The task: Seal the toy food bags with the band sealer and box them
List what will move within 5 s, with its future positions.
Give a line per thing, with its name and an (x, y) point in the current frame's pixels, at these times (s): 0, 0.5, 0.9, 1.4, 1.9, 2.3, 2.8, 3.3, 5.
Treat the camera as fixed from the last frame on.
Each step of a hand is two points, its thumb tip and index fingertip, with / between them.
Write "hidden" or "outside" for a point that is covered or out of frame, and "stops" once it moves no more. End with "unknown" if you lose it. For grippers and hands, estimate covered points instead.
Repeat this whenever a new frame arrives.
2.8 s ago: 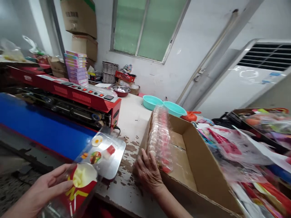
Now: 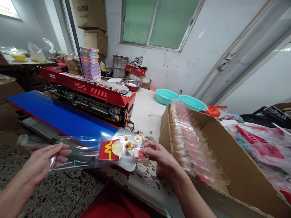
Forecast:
toy food set with red fries carton in a clear tray: (119, 150) (119, 149) (119, 150) (121, 150) (121, 150) (121, 150) (121, 150) (120, 150) (116, 156)
clear plastic packaging bag: (75, 153) (66, 158) (66, 158) (70, 159) (72, 158) (74, 165) (75, 164) (77, 166) (77, 186)
left hand: (66, 145)/(67, 146) (110, 163)/(110, 143) (109, 164)/(111, 145) (108, 165)/(111, 145) (108, 169)/(110, 146) (113, 144)/(121, 142) (115, 159)/(122, 151) (115, 148)/(119, 149) (116, 149)/(118, 151)
right hand: (142, 149)/(143, 148) (134, 152)/(132, 152) (134, 146)/(131, 143) (143, 140)/(142, 143) (142, 142)/(142, 138) (136, 134)/(139, 130) (133, 139)/(136, 131) (132, 139)/(135, 132) (130, 139)/(131, 130)

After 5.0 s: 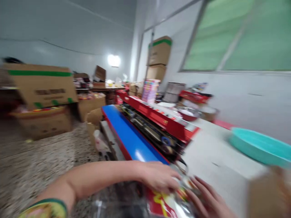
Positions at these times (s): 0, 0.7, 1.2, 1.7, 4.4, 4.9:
toy food set with red fries carton in a clear tray: (169, 201) (166, 201) (169, 211) (169, 216) hidden hidden
clear plastic packaging bag: (127, 203) (154, 203) (165, 216) outside hidden hidden
left hand: (172, 192)/(173, 195) (196, 186)/(195, 191) (196, 177)/(192, 180) (187, 168)/(180, 170) unknown
right hand: (193, 190)/(193, 177) (193, 205)/(195, 189) (205, 196)/(214, 210) (200, 184)/(207, 194) unknown

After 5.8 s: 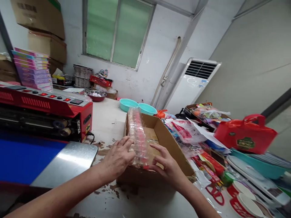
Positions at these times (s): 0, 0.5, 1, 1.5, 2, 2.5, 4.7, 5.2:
clear bag of toy food with red fries carton: (139, 163) (132, 150) (50, 206) (38, 198) (30, 196) (37, 188) hidden hidden
left hand: (133, 156)/(133, 156) (135, 139)/(131, 121) (63, 151)/(77, 151) (67, 140)/(71, 139) (64, 137)/(63, 139) (68, 136)/(67, 138) unknown
right hand: (152, 164)/(155, 167) (158, 115)/(162, 119) (92, 144)/(96, 145) (78, 141)/(85, 143) (73, 143)/(81, 144) (76, 141)/(84, 142) unknown

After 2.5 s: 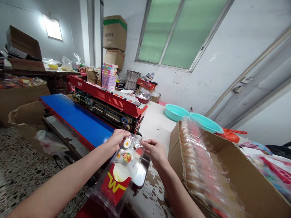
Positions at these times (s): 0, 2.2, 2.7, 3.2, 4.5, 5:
clear bag of toy food with red fries carton: (120, 171) (31, 97) (31, 97) hidden hidden hidden
clear bag of toy food with red fries carton: hidden hidden hidden (226, 202) hidden (123, 175)

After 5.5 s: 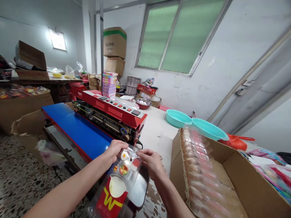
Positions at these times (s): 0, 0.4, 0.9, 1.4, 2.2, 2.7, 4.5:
clear bag of toy food with red fries carton: (117, 185) (118, 166) (100, 149) hidden hidden hidden hidden
clear bag of toy food with red fries carton: hidden hidden hidden outside (246, 203) (145, 191) hidden
left hand: (130, 144)/(128, 145) (129, 142)/(126, 141) (109, 129)/(103, 129) (141, 168)/(142, 156) (200, 187)/(187, 149) (149, 154)/(152, 151) (166, 183)/(169, 167)
right hand: (137, 152)/(140, 153) (137, 142)/(142, 141) (143, 156)/(144, 153) outside (289, 179)/(287, 179) (165, 156)/(163, 157) outside

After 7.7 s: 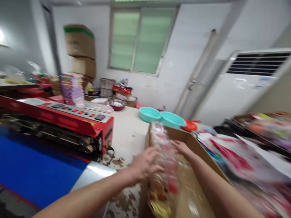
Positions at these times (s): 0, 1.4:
clear bag of toy food with red fries carton: (161, 197) (94, 209)
left hand: (164, 169)/(163, 158) outside/(96, 191)

